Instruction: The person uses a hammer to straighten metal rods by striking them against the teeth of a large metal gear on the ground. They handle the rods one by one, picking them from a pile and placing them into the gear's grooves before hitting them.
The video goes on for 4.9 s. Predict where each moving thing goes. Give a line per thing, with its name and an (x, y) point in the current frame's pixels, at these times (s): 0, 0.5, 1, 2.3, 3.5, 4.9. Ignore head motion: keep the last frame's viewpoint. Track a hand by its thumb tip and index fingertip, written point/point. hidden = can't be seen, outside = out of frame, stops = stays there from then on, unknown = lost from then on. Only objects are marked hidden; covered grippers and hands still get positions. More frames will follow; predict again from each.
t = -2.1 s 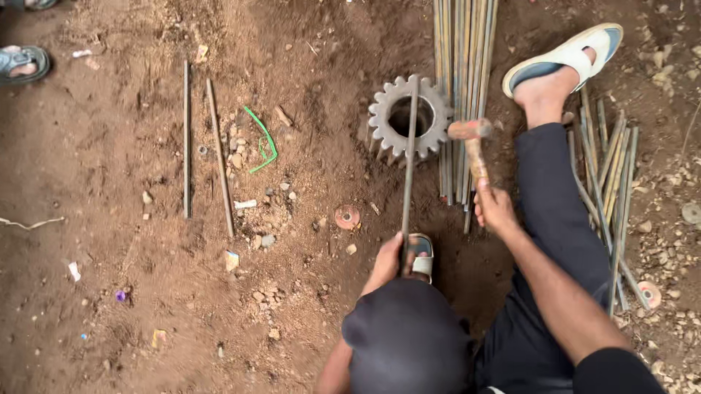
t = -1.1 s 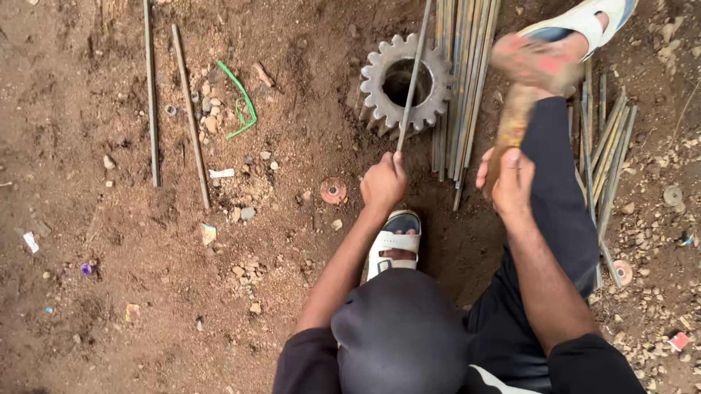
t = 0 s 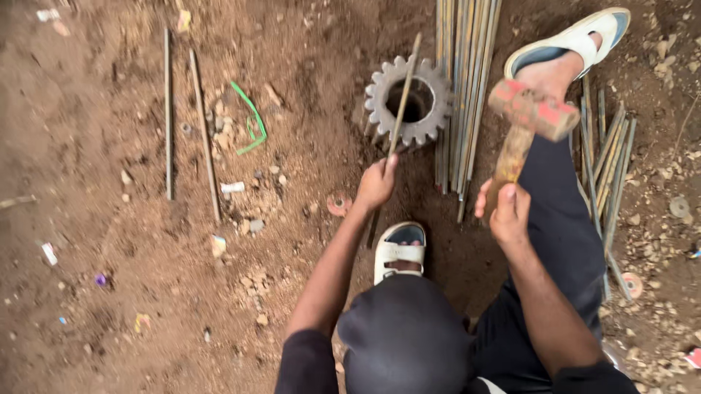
hammer with reddish head and wooden handle: (519, 142) (444, 92) (444, 147) (454, 161) (454, 162) (451, 188)
metal rod: (394, 140) (392, 130) (388, 124) (380, 165) (386, 171) (409, 121)
left hand: (393, 161)/(389, 172) (389, 147)/(397, 161) (381, 100)/(404, 121) (376, 177)/(391, 195) (385, 170)/(398, 189) (395, 179)/(396, 191)
right hand: (514, 188)/(485, 190) (454, 136)/(446, 149) (452, 176)/(448, 196) (453, 196)/(453, 210) (462, 189)/(460, 206) (473, 187)/(470, 185)

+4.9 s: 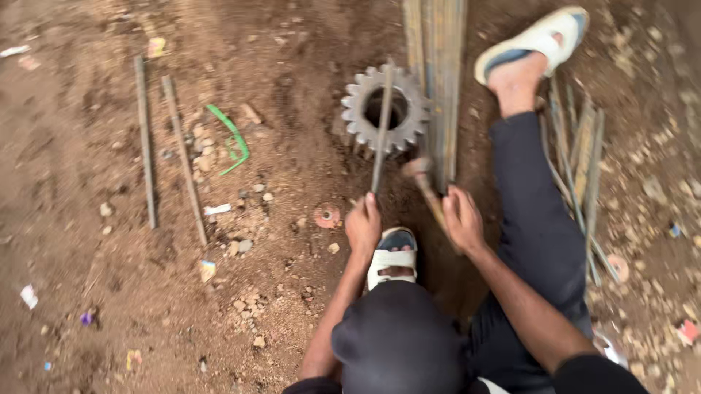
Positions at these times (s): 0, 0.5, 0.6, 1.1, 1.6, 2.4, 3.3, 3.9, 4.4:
hammer with reddish head and wooden handle: (430, 197) (396, 221) (396, 221) (396, 221) (396, 221) (456, 167) (434, 166) (445, 92) (426, 164)
metal rod: (382, 137) (596, 75) hidden hidden hidden (601, 227) stops
rusty brown metal rod: (184, 160) (184, 160) (184, 160) (111, 146) (173, 136) (393, 142) (374, 185) (408, 147) (401, 180)
left hand: (375, 194)/(377, 205) (254, 186)/(248, 191) (220, 197)/(211, 202) (181, 214)/(170, 220) (243, 189)/(259, 203) (382, 203)/(381, 215) (382, 194)/(397, 223) (384, 231)/(375, 240) (396, 202)/(409, 221)
right hand: (451, 194)/(448, 191) (544, 133)/(535, 133) (529, 116)/(525, 117) (526, 100)/(530, 100) (432, 234)/(447, 217) (469, 209)/(454, 209) (449, 194)/(441, 210) (473, 129)/(459, 136) (439, 195)/(440, 206)

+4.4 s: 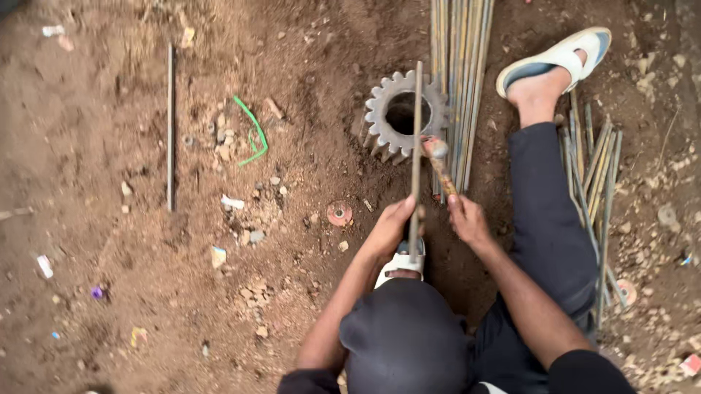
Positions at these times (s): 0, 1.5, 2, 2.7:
hammer with reddish head and wooden handle: (441, 171) (477, 144) (546, 169) (474, 146)
rusty brown metal rod: (416, 161) (405, 101) (418, 109) (399, 168)
left hand: (409, 198)/(420, 218) (411, 181)/(409, 191) (379, 186)/(373, 196) (379, 251)/(390, 258)
right hand: (452, 200)/(451, 212) (481, 178)/(472, 192) (537, 207)/(504, 203) (479, 177)/(465, 194)

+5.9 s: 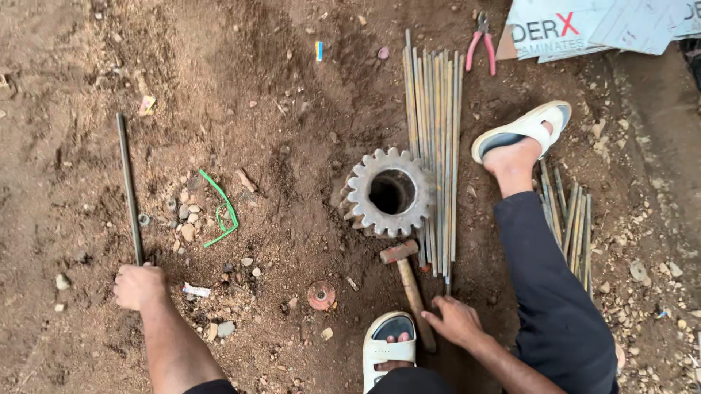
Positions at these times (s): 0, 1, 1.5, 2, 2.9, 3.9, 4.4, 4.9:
hammer with reddish head and wooden handle: (410, 287) (416, 279) (460, 251) (429, 215) (433, 226) (425, 218) (428, 189) (438, 183)
gray metal rod: (130, 195) (293, 224) (387, 240) (383, 233) (378, 270) (374, 249) (367, 245) (333, 238)
right hand: (422, 314)/(435, 303) (423, 308)/(427, 294) (465, 305)/(476, 279) (427, 257)/(439, 247) (439, 274)/(437, 271) (425, 262)/(430, 263) (444, 227)/(450, 232) (446, 229)/(452, 231)

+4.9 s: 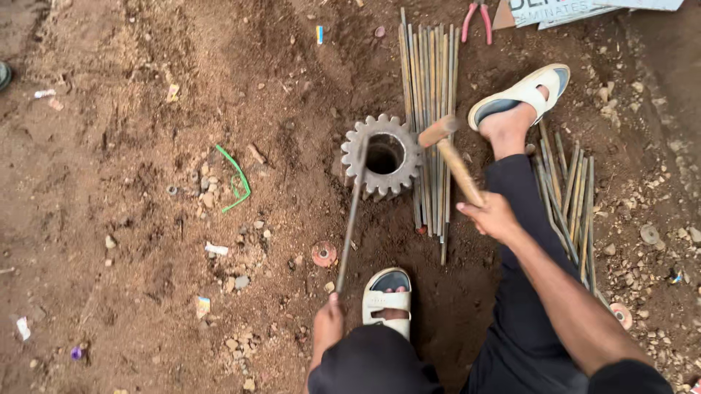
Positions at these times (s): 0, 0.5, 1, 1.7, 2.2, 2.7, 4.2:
hammer with reddish head and wooden handle: (453, 161) (632, 167) (486, 205) (500, 239) (436, 190) (435, 209) (448, 151)
gray metal rod: (353, 213) (375, 228) (371, 225) (363, 185) (392, 178) (394, 195) (388, 200)
left hand: (335, 298)/(342, 314) (345, 305)/(336, 315) (344, 290)/(342, 299) (368, 222)/(360, 222) (384, 229)/(389, 248) (386, 203)/(401, 221) (370, 263)/(381, 273)
right hand: (462, 206)/(469, 208) (516, 206)/(519, 211) (471, 252)/(479, 261) (486, 270)/(491, 267) (433, 222)/(440, 227) (430, 240)/(434, 243) (445, 193)/(457, 203)

